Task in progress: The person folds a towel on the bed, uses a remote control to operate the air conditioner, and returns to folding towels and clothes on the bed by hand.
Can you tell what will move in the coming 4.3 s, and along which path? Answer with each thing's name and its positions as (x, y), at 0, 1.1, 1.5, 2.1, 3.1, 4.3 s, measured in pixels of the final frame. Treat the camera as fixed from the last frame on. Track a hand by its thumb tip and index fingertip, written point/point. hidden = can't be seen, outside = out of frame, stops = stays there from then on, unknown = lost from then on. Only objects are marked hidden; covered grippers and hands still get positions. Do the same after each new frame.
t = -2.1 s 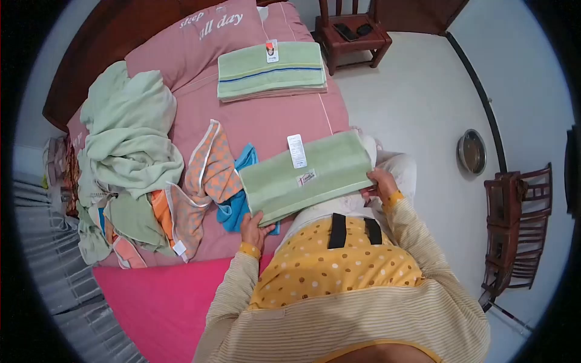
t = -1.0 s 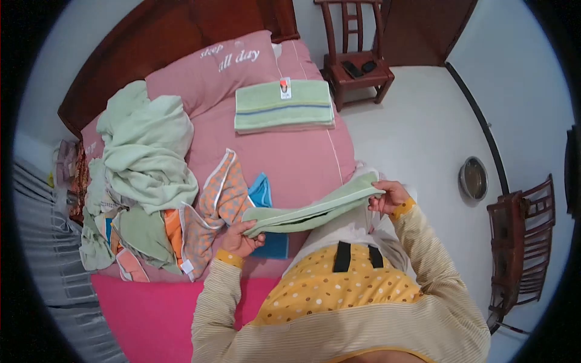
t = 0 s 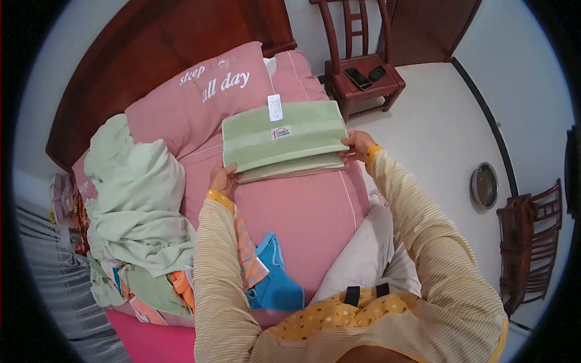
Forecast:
light green towel with white label: (283, 135) (283, 151) stops
left hand: (235, 164)/(234, 160) (279, 126)/(268, 113) (265, 135)/(251, 125) (382, 264)/(388, 245) (455, 246)/(449, 243) (497, 333)/(495, 330)
right hand: (343, 141)/(339, 140) (299, 132)/(300, 112) (324, 123)/(334, 111) (420, 275)/(425, 260) (412, 318)/(408, 317) outside

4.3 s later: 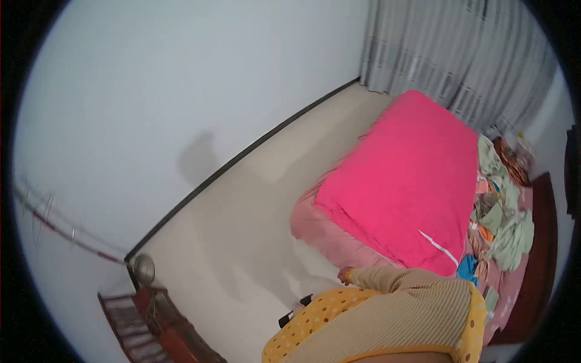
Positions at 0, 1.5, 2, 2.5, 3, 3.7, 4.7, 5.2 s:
left hand: (254, 322)/(257, 323) (252, 116)/(252, 118) (285, 105)/(285, 106) (315, 86)/(314, 88) (361, 75)/(360, 76) (393, 74)/(393, 75) (441, 97)/(441, 98) (461, 112)/(460, 113)
right hand: (337, 280)/(337, 277) (317, 151)/(317, 154) (342, 126)/(341, 128) (359, 114)/(359, 116) (380, 106)/(379, 108) (413, 110)/(413, 112) (445, 115)/(445, 118) (487, 126)/(486, 126)

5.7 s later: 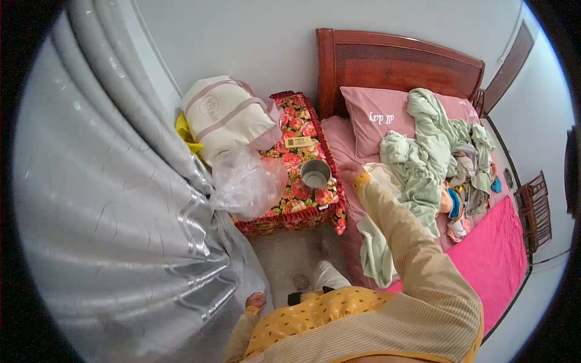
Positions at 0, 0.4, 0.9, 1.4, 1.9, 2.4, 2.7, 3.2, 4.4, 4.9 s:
yellow remote control: (299, 142) (296, 143) (297, 143) (357, 159) (401, 251) (416, 307) (453, 359) hidden hidden hidden
left hand: (263, 297)/(265, 297) (274, 280)/(273, 280) (272, 235)/(270, 235) (354, 172)/(356, 163) (391, 252)/(392, 256) (403, 308)/(403, 312) (386, 286)/(393, 287) (383, 264)/(386, 264) unknown
right hand: (338, 174)/(334, 170) (302, 146)/(303, 133) (298, 144)/(302, 135) (352, 148)/(369, 146) (409, 244)/(416, 240) (425, 306)/(427, 301) (464, 360)/(465, 354) unknown

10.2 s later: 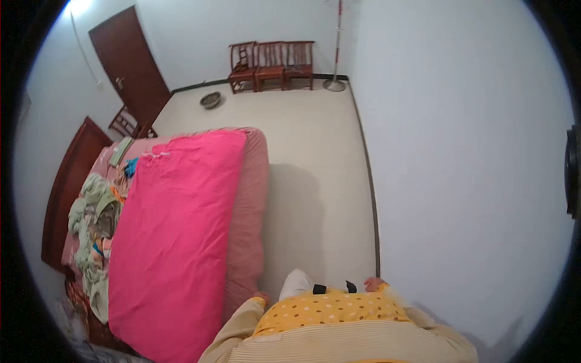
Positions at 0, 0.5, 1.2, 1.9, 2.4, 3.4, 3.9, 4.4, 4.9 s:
left hand: (269, 296)/(271, 295) (261, 224)/(261, 225) (253, 155)/(253, 159) (230, 116)/(229, 119) (217, 119)/(218, 122) (159, 132)/(160, 135) (145, 143)/(145, 146) (118, 184)/(121, 185) (102, 198)/(102, 197)
right hand: (366, 288)/(365, 284) (332, 199)/(330, 197) (308, 112)/(307, 114) (260, 84)/(260, 86) (227, 78)/(226, 81) (176, 105)/(176, 107) (161, 117)/(160, 118) (157, 139)/(155, 140) (155, 130)/(154, 131)

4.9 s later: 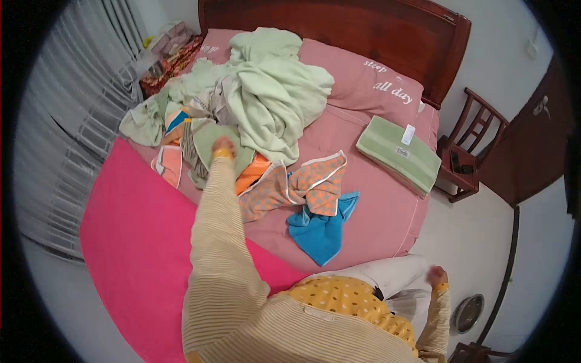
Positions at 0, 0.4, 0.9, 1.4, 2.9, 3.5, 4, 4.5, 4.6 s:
green towel with brown stripe: (218, 143) (223, 151) (236, 164) (344, 244) (370, 253) (375, 258) (379, 257) (439, 208) (418, 192)
left hand: (231, 141)/(234, 140) (209, 160)/(203, 162) (281, 165)/(280, 157) (390, 294)/(397, 289) (368, 286)/(366, 275) (358, 285)/(367, 278) (334, 281)/(335, 271) (351, 250)/(355, 246) (344, 242)/(348, 238)
right hand: (430, 273)/(429, 267) (411, 253)/(410, 248) (399, 252)/(398, 248) (395, 256)/(389, 245) (426, 272)/(426, 261) (423, 280)/(430, 274) (458, 275)/(458, 273) (515, 116)/(514, 109) (466, 90)/(467, 81)

